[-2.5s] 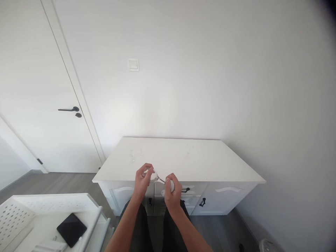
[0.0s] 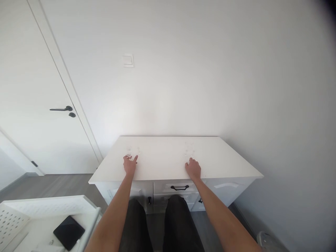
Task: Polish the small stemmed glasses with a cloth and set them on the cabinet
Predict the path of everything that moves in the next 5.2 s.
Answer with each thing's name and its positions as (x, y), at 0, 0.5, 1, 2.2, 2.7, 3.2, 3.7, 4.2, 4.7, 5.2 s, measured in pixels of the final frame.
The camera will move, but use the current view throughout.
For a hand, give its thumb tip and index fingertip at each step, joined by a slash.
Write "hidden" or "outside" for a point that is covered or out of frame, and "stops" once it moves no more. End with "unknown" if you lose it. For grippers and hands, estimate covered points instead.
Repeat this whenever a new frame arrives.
light grey cloth: (187, 166) (182, 170) (159, 192) (161, 202) (172, 192) (166, 190) (160, 213) (156, 200) (163, 197) (150, 212)
small clear stemmed glass: (129, 157) (146, 172) (137, 181) (146, 182) (161, 196) (159, 200) (151, 216) (150, 202) (153, 206) (142, 214)
left hand: (135, 155)/(132, 154) (152, 173)/(156, 179) (154, 187)/(151, 190) (153, 185)/(147, 197) (166, 201)/(165, 217) (162, 205)/(159, 219) (149, 213)/(144, 222) (142, 185)/(140, 189) (146, 200)/(144, 205) (138, 200)/(136, 202)
right hand: (186, 163)/(189, 161) (179, 160)/(179, 162) (160, 186)/(162, 184) (170, 189)/(168, 189) (183, 181)/(170, 184) (167, 194)/(164, 185) (165, 220)/(157, 190) (159, 216)/(152, 208) (166, 191)/(166, 182) (156, 219)/(146, 206)

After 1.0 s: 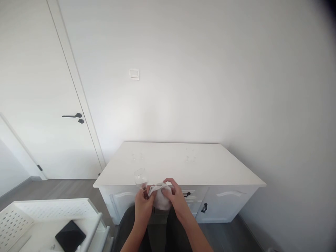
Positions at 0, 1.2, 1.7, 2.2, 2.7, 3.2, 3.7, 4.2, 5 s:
light grey cloth: (161, 195) (163, 205) (173, 195) (168, 192) (162, 214) (158, 202) (165, 199) (152, 214) (163, 213)
small clear stemmed glass: (142, 181) (150, 182) (164, 195) (161, 199) (153, 213) (154, 200) (156, 203) (145, 211) (159, 209)
left hand: (156, 190)/(154, 193) (156, 187)/(150, 199) (167, 203)/(166, 219) (164, 207)/(161, 222) (151, 216)/(147, 224) (145, 188)/(143, 192) (149, 202)/(147, 207) (141, 202)/(139, 205) unknown
right hand: (163, 189)/(164, 188) (172, 193)/(170, 193) (184, 184)/(172, 188) (169, 196)/(166, 189) (167, 221)/(160, 192) (161, 218)/(155, 209) (168, 193)/(168, 186) (158, 222)/(149, 208) (167, 224)/(154, 209)

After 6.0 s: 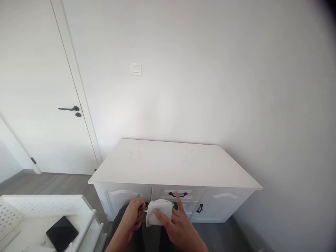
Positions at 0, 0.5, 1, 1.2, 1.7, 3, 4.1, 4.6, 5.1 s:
light grey cloth: (159, 212) (171, 215) (159, 212) (155, 210) (163, 209) (167, 198) (177, 207) (176, 199) (172, 204)
small clear stemmed glass: (153, 211) (163, 214) (152, 214) (149, 212) (156, 213) (160, 195) (171, 208) stops
left hand: (145, 200)/(141, 208) (156, 203)/(152, 212) (146, 202)/(142, 212) (141, 200)/(137, 211) (148, 207)/(146, 213) (154, 200)/(150, 213) unknown
right hand: (168, 219)/(155, 212) (173, 223)/(171, 195) (163, 228)/(158, 203) (162, 224)/(149, 208) (165, 211)/(169, 191) (181, 202)/(174, 204) (180, 203)/(185, 194) (177, 193)/(182, 188) (178, 198)/(178, 184)

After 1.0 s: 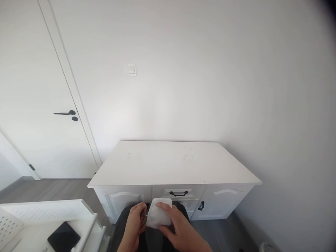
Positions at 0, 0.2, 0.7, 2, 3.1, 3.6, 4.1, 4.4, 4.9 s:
light grey cloth: (160, 213) (156, 211) (163, 209) (166, 198) (177, 207) (176, 199) (172, 204) (175, 202) (175, 207)
small clear stemmed glass: (153, 215) (150, 214) (156, 214) (160, 196) (171, 208) (170, 205) (169, 206) (170, 205) (173, 208)
left hand: (147, 203)/(143, 214) (141, 202)/(138, 213) (148, 208)/(147, 214) (154, 201)/(150, 214) unknown
right hand: (164, 228)/(158, 204) (163, 224)/(149, 209) (166, 211)/(169, 191) (181, 202)/(173, 203) (180, 202)/(185, 193) (177, 192)/(182, 187) (178, 198)/(178, 184) (172, 200)/(180, 190) (177, 203)/(182, 190)

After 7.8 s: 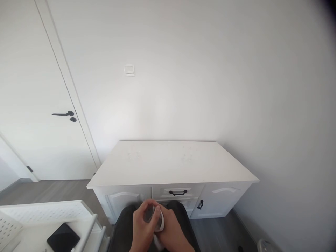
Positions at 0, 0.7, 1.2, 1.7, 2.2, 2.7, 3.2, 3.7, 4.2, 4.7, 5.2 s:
light grey cloth: (159, 228) (155, 226) (161, 222) (163, 220) (159, 227) (166, 213) (184, 194) (195, 183) (193, 175) (192, 176) (189, 179)
small clear stemmed glass: (153, 218) (149, 219) (149, 219) (152, 215) (149, 212) (152, 219) (165, 220) (201, 169) (196, 161) stops
left hand: (160, 206)/(159, 208) (150, 205)/(152, 207) (144, 210)/(147, 208) (153, 208)/(154, 207) (152, 203)/(154, 207) (156, 212)/(158, 211) (172, 220)/(169, 207) (153, 213)/(150, 227) (152, 215)/(147, 233) (142, 204)/(138, 218) (131, 158)/(127, 157)
right hand: (149, 229)/(148, 212) (154, 228)/(149, 219) (170, 197)/(162, 210) (167, 200)/(166, 213) (162, 205)/(158, 223) (171, 205)/(166, 215) (162, 217)/(159, 219) (193, 173)/(195, 173) (192, 167)/(195, 166) (193, 170)/(196, 169) (188, 174)/(190, 171)

